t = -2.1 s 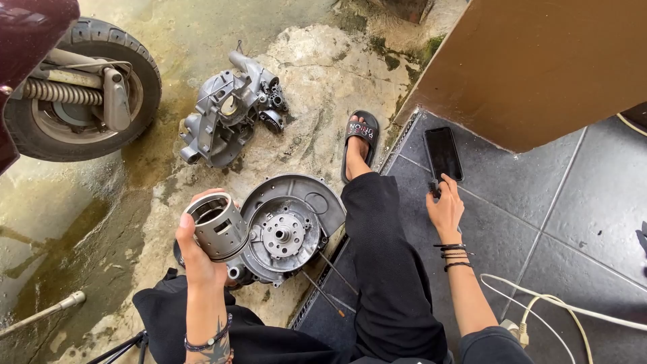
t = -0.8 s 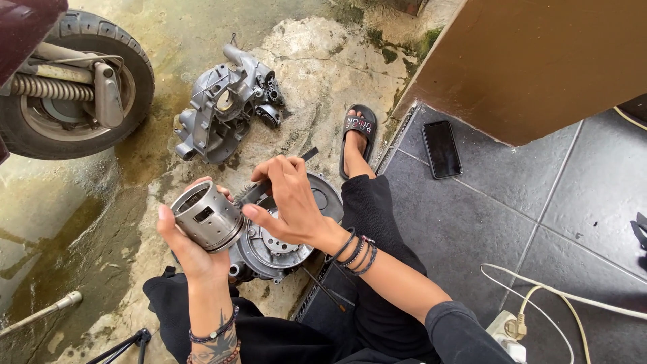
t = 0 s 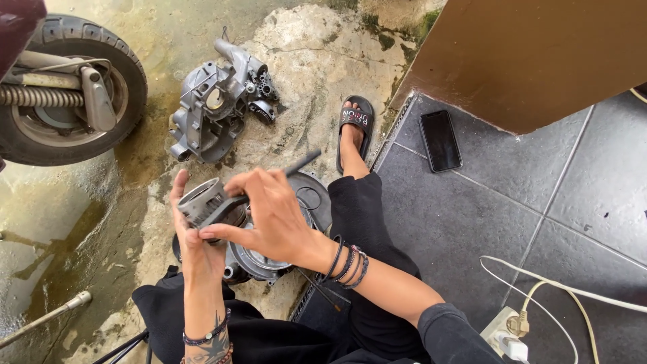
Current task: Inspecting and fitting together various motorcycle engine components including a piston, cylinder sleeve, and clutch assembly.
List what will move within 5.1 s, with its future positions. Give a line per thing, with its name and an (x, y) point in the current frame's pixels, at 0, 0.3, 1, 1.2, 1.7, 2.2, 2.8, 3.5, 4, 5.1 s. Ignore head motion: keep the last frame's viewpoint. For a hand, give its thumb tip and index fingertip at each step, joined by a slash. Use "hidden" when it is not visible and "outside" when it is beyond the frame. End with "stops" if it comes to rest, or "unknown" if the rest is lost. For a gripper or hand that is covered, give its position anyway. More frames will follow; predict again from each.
silver metal piston: (205, 205) (237, 191) (233, 205) (236, 203) (235, 203) (235, 205) (233, 204) (233, 205) (232, 205) (182, 206)
black cleaning brush: (253, 188) (224, 218) (244, 242) (246, 241) (247, 240) (246, 240) (245, 239) (244, 240) (243, 240) (187, 235)
left hand: (187, 240)/(184, 173) (206, 196)/(215, 168) (201, 194)/(222, 182) (204, 193)/(224, 181) (203, 194)/(223, 181) (202, 194)/(224, 183) (199, 193)/(222, 182) (198, 194)/(221, 183) (197, 195)/(220, 184) (147, 217)/(154, 195)
right hand: (207, 233)/(229, 193) (231, 229)/(231, 227) (455, 130)/(441, 154) (453, 129)/(442, 152) (444, 139)/(460, 131) (456, 130)/(452, 116) (463, 148)/(444, 137) (446, 153)/(462, 145) (464, 152)/(459, 135) (203, 251)/(200, 208)

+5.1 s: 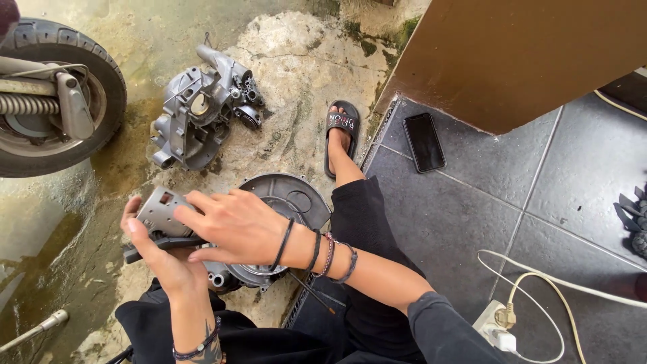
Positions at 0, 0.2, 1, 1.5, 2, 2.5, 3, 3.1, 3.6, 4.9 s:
silver metal piston: (166, 213) (161, 212) (190, 213) (197, 225) (196, 223) (189, 225) (199, 227) (210, 223) (199, 213) (197, 228)
black cleaning brush: (172, 244) (175, 240) (248, 205) (257, 188) (251, 202) (245, 214) (258, 191) (265, 188) (249, 200) (259, 196)
left hand: (128, 226)/(135, 203) (140, 219)/(126, 208) (169, 206)/(171, 185) (182, 221)/(197, 188) (179, 220)/(195, 185) (177, 224)/(191, 188) (186, 225)/(200, 187) (169, 220)/(205, 182) (170, 206)/(184, 177) (217, 243)/(187, 192)
right hand: (189, 259)/(186, 214) (193, 242)/(187, 220) (212, 197)/(241, 206) (223, 179)/(237, 191) (216, 199)/(232, 207) (211, 219)/(226, 226) (228, 185)/(240, 195) (238, 177)/(249, 190) (222, 229)/(243, 202) (248, 224)/(253, 194)

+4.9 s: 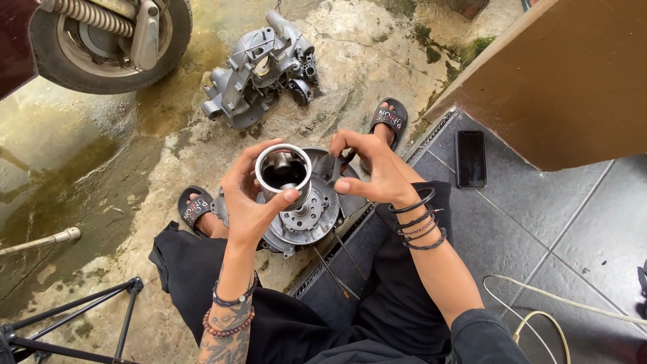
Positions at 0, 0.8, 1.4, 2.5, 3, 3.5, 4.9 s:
silver metal piston: (283, 175) (284, 172) (293, 169) (272, 164) (275, 163) (251, 148) (256, 152)
black cleaning brush: (344, 162) (338, 164) (322, 156) (275, 192) (277, 191) (252, 173) (297, 137)
left hand: (303, 193)/(279, 139) (298, 179)/(285, 136) (273, 152)/(263, 126) (233, 152)/(264, 137) (238, 151)/(264, 136) (230, 145)/(229, 128) (218, 166)/(230, 141)
right hand: (330, 184)/(335, 159) (317, 187)/(330, 162) (306, 164)/(313, 155) (451, 159)/(488, 149) (417, 139)/(436, 117) (267, 190)/(270, 170) (259, 180)/(280, 140)

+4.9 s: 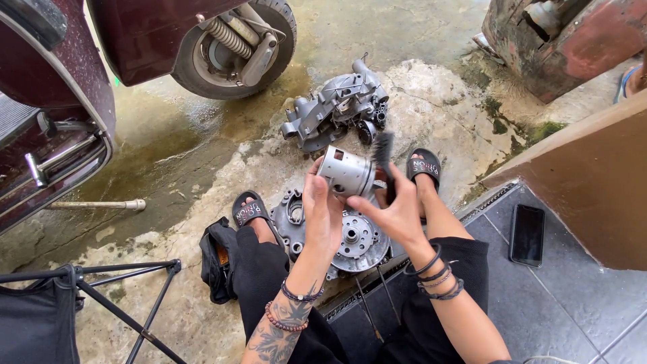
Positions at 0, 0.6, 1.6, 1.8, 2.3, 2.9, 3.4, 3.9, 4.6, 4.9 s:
silver metal piston: (347, 173) (382, 193) (378, 180) (394, 188) (408, 189) (383, 185) (394, 191) (398, 207) (388, 205) (384, 206)
black cleaning brush: (386, 169) (415, 166) (424, 178) (448, 180) (475, 163) (508, 175) (452, 151) (433, 180) (421, 176) (415, 179)
left hand: (318, 176)/(324, 159) (408, 206)/(388, 167) (381, 205)/(346, 149) (395, 213)/(356, 141) (411, 218)/(385, 170) (388, 214)/(360, 161) (399, 223)/(372, 168) (407, 234)/(386, 184) (384, 236)/(386, 190) (384, 228)/(376, 179)
right hand: (345, 197)/(368, 168) (390, 187)/(394, 174) (383, 207)/(395, 173) (383, 212)/(398, 167) (435, 177)/(433, 159) (492, 192)/(504, 196) (436, 177)/(414, 149) (419, 211)/(395, 177) (401, 210)/(400, 183) (391, 198)/(394, 172)

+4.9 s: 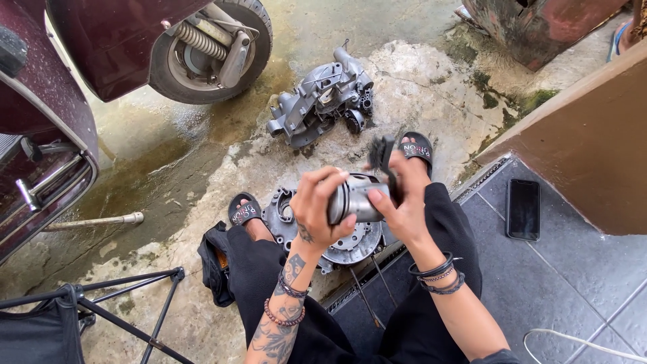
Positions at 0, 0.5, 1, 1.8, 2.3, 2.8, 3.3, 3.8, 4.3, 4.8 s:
silver metal piston: (357, 199) (332, 189) (344, 183) (354, 185) (358, 192) (358, 198) (361, 197) (388, 190) (382, 196) (340, 229)
black cleaning brush: (387, 169) (375, 185) (394, 161) (393, 163) (378, 171) (382, 179) (382, 172) (388, 170) (378, 178) (335, 218)
round perforated metal clutch plate: (348, 235) (348, 235) (348, 235) (348, 235) (348, 235) (348, 235) (348, 235) (347, 230) (341, 220) (271, 188)
left hand: (356, 222)/(346, 173) (335, 199)/(324, 152) (342, 192)/(328, 144) (377, 202)/(338, 147) (370, 208)/(338, 151) (365, 203)/(358, 173) (363, 198)/(361, 175) (344, 230)/(346, 208) (334, 215)/(335, 209) (253, 180)/(256, 174)
right hand: (364, 190)/(366, 163) (335, 209)/(347, 168) (354, 185)/(361, 166) (360, 190)/(362, 158) (362, 203)/(368, 168) (368, 208)/(374, 178) (363, 202)/(372, 179) (379, 198)/(400, 178) (372, 205)/(390, 183) (340, 240)/(340, 212)

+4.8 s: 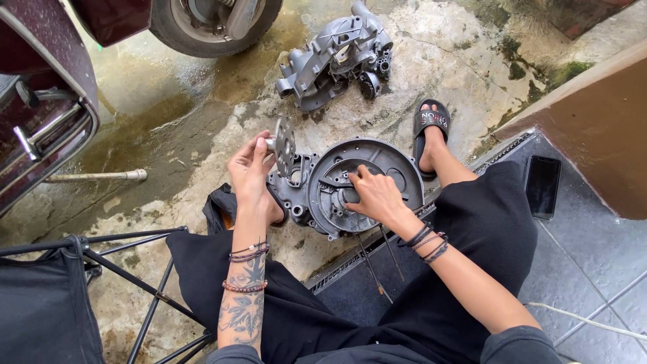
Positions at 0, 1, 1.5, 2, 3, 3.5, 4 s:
black cleaning brush: (346, 185) (394, 159) (403, 166) (392, 170) (392, 172) (399, 165) (403, 168)
round perforated metal clutch plate: (284, 147) (351, 142) (367, 151) (366, 160) (369, 170) (367, 182) (363, 184)
left hand: (264, 139)/(267, 132) (345, 144)/(347, 135) (353, 136)/(359, 130) (362, 138)/(357, 158) (373, 144)/(365, 162) (372, 151)/(357, 177) (365, 151)/(351, 179)
right hand: (349, 208)/(351, 179) (385, 156)/(395, 168) (375, 172)/(403, 170) (362, 186)/(389, 178) (366, 187)/(393, 177) (382, 171)/(408, 166) (376, 179)/(405, 173)

